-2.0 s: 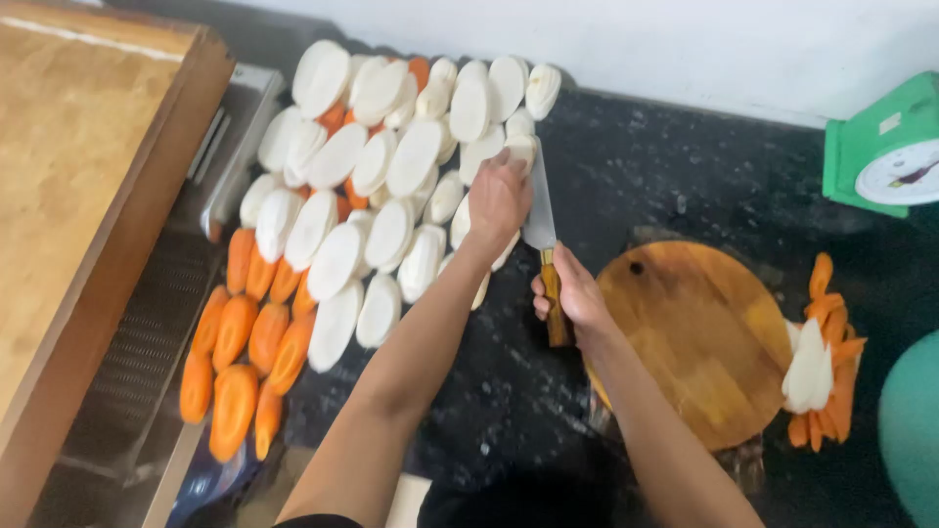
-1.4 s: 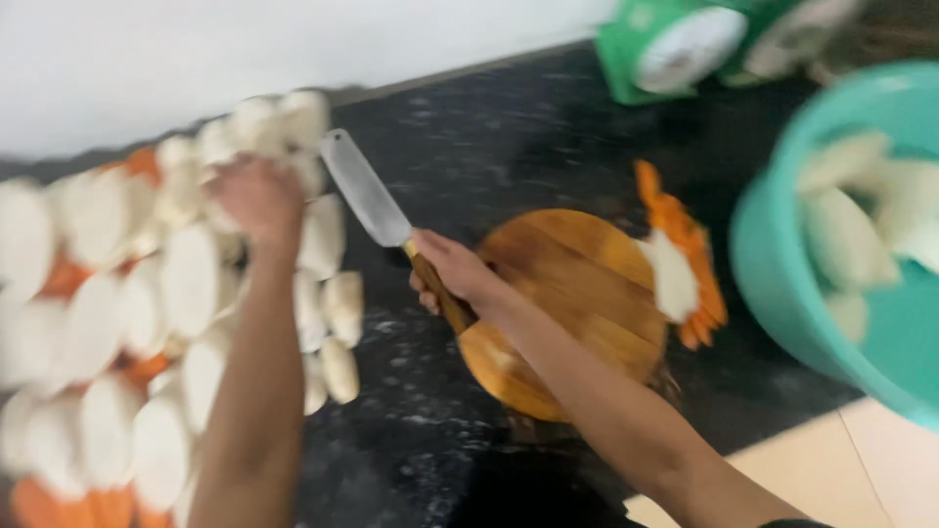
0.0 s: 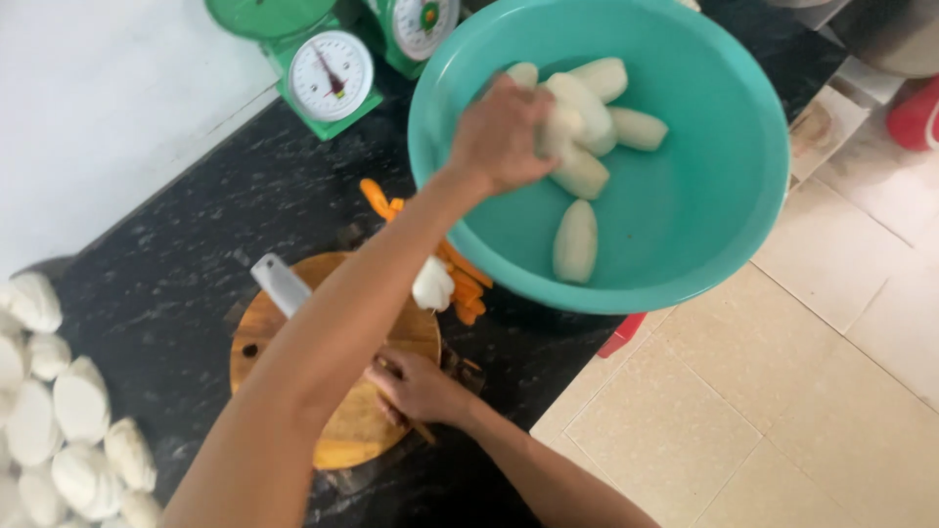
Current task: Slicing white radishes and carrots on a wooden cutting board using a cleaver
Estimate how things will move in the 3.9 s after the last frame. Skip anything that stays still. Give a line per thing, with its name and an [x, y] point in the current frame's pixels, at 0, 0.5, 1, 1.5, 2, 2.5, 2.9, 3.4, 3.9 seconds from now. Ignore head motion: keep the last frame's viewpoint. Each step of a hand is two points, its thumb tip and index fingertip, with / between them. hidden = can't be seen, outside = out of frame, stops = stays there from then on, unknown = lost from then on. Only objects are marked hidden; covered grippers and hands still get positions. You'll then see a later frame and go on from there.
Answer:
cleaver with wooden handle: [298, 304] [326, 333] [350, 359] [348, 412] [329, 410] [344, 409] [343, 399] [332, 403] [343, 415]
peeled white radish: [555, 126] [477, 222] [400, 316] [324, 410] [323, 413] [319, 415] stops
right hand: [366, 366]/[369, 386] [450, 329]/[451, 329] [405, 418]/[411, 417] [360, 483]/[379, 419] [358, 480]/[372, 442] [374, 484]/[391, 455] [369, 461]/[383, 439] [364, 469]/[375, 434] [391, 511]/[395, 466]

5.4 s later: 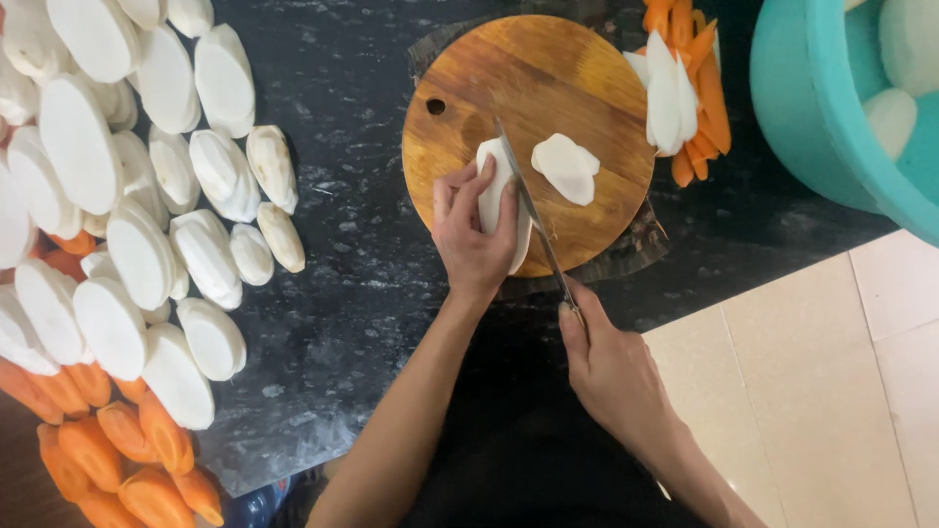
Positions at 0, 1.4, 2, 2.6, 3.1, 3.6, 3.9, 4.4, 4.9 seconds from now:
cleaver with wooden handle: [531, 213] [530, 214] [534, 203] [614, 252] [592, 253] [571, 221] [565, 230] [544, 233] [544, 226]
peeled white radish: [502, 199] [500, 198] [507, 205] [473, 151] stops
stack of small radish slices: [565, 167] [565, 167] [565, 167] [571, 190] [562, 165] [404, 178] [226, 171] [169, 89] [181, 47]
left hand: [510, 186]/[493, 163] [506, 185]/[490, 165] [545, 219]/[493, 176] [590, 206]/[564, 152] [583, 187]/[574, 138] [406, 181]/[403, 142] [236, 183]/[203, 177] [172, 89]/[142, 80] [190, 61]/[152, 69]
right hand: [565, 315]/[562, 278] [564, 314]/[561, 279] [565, 280]/[563, 258] [639, 297]/[608, 288] [604, 286]/[576, 279] [604, 299]/[596, 322] [597, 284]/[588, 310] [576, 283]/[570, 308] [576, 280]/[564, 298]

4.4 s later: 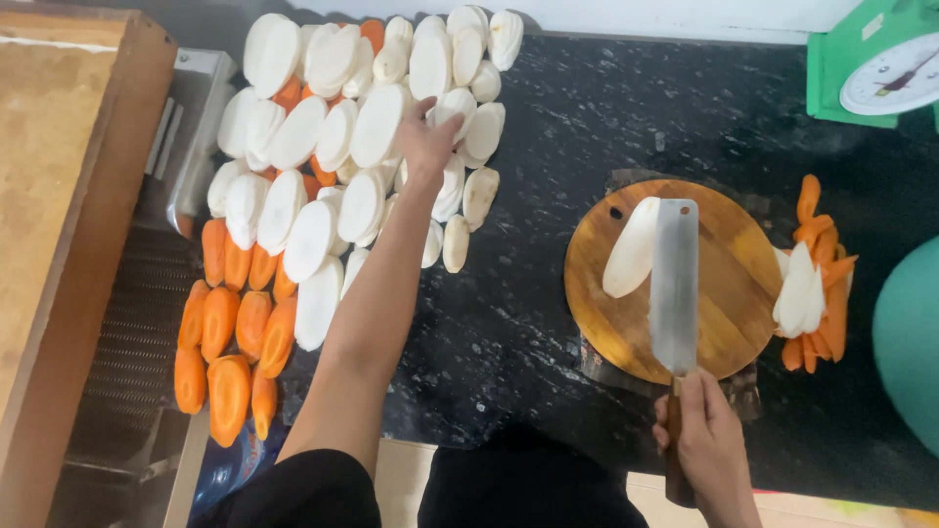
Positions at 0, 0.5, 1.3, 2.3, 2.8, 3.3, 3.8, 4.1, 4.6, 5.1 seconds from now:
cleaver with wooden handle: [675, 323] [674, 320] [686, 323] [708, 280] [705, 276] [697, 295] [682, 270] [687, 277] [704, 272] [683, 287]
peeled white radish: [631, 248] [631, 248] [631, 248] [666, 270] stops
stack of small radish slices: [453, 111] [469, 94] [467, 108] stops
left hand: [459, 112]/[438, 100] [469, 104]/[442, 98] [644, 266]/[629, 213] [683, 272]/[675, 247] [685, 272]/[675, 245] [682, 272]/[676, 245] [682, 270]/[674, 241] [680, 269]/[673, 243] [684, 268]/[671, 259] [676, 267]/[666, 258]
right hand: [686, 374]/[670, 395] [685, 374]/[663, 388] [665, 376]/[677, 359] [704, 350]/[699, 332] [701, 349]/[700, 332] [699, 368]/[693, 362] [677, 332]/[671, 334] [688, 339]/[682, 337] [705, 339]/[695, 330] [683, 356]/[678, 359]

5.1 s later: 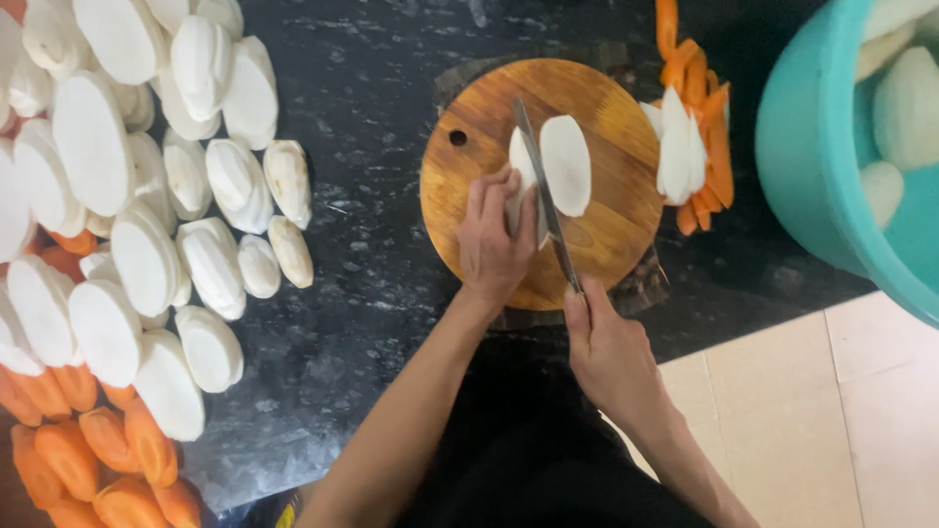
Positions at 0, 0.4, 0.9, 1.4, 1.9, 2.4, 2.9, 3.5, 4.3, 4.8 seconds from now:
cleaver with wooden handle: [549, 208] [538, 191] [547, 205] [546, 224] [532, 202] [636, 224] [619, 256] [587, 244] [384, 32] [417, 23]
peeled white radish: [525, 185] [526, 187] [527, 186] [522, 184] [520, 189] [511, 189] [489, 204] stops
stack of long radish slices: [566, 164] [566, 164] [566, 164] [566, 164] [566, 164] [566, 164] [576, 178] [546, 125] outside outside
left hand: [533, 191]/[519, 184] [528, 192]/[520, 177] [529, 195]/[520, 193] [526, 193]/[515, 191] [521, 189]/[515, 187] [521, 202]/[510, 176] [593, 249]/[575, 176] [577, 189]/[563, 134] outside outside
right hand: [567, 295]/[568, 285] [551, 259]/[550, 244] [566, 293]/[561, 265] [566, 313]/[567, 288] [543, 269]/[547, 256] [655, 286]/[638, 274] [645, 306]/[618, 300] [613, 275]/[582, 285] [413, 34]/[414, 57] [438, 56]/[445, 58]

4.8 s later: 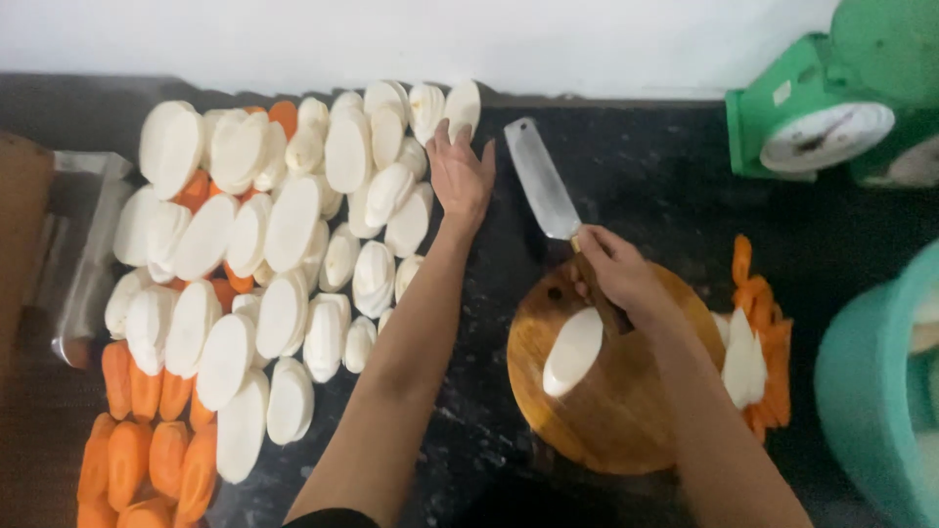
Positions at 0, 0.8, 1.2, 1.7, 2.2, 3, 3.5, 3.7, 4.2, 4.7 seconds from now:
cleaver with wooden handle: [555, 210] [663, 430] [672, 442] [685, 399] [679, 410] [662, 405] [655, 384] [657, 391] [671, 397] [661, 417]
peeled white radish: [572, 351] [644, 368] [648, 367] [644, 369] stops
stack of long radish slices: [462, 110] [487, 162] stops
left hand: [490, 146]/[469, 130] [644, 398]/[645, 367] stops
right hand: [565, 236]/[565, 236] [637, 498]/[660, 461] [644, 509]/[665, 463] [676, 492]/[677, 460] [666, 496]/[667, 472] [657, 492]/[659, 474] [643, 450]/[643, 436] [651, 458]/[650, 443] [665, 482]/[664, 460] [657, 503]/[655, 483]

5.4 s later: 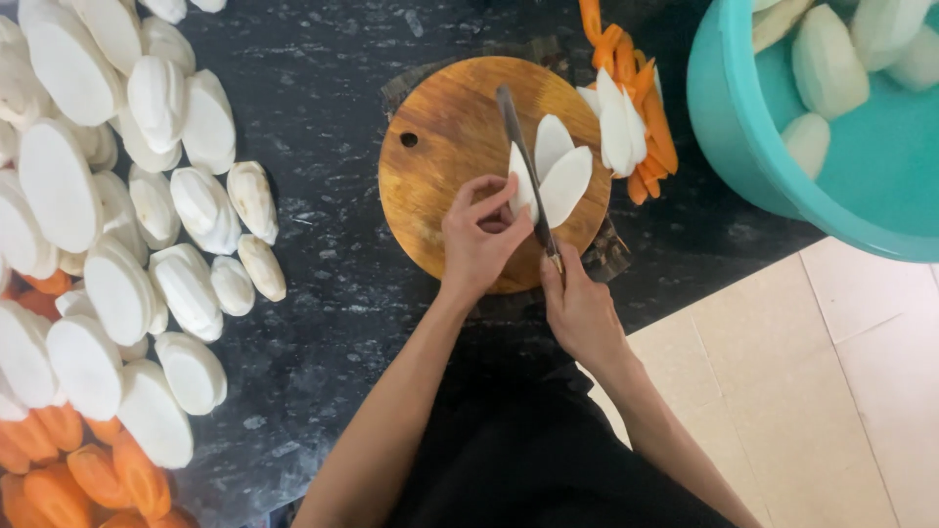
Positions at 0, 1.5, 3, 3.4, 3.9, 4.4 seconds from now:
cleaver with wooden handle: [531, 191] [548, 183] [534, 179] [553, 190] [545, 203] [537, 197]
left hand: [528, 213]/[512, 177] [528, 190]/[513, 173] stops
right hand: [541, 261]/[545, 247] [557, 267]/[558, 246] [542, 248]/[542, 235] [557, 264]/[560, 247] [555, 283]/[559, 262] [548, 273]/[551, 253]

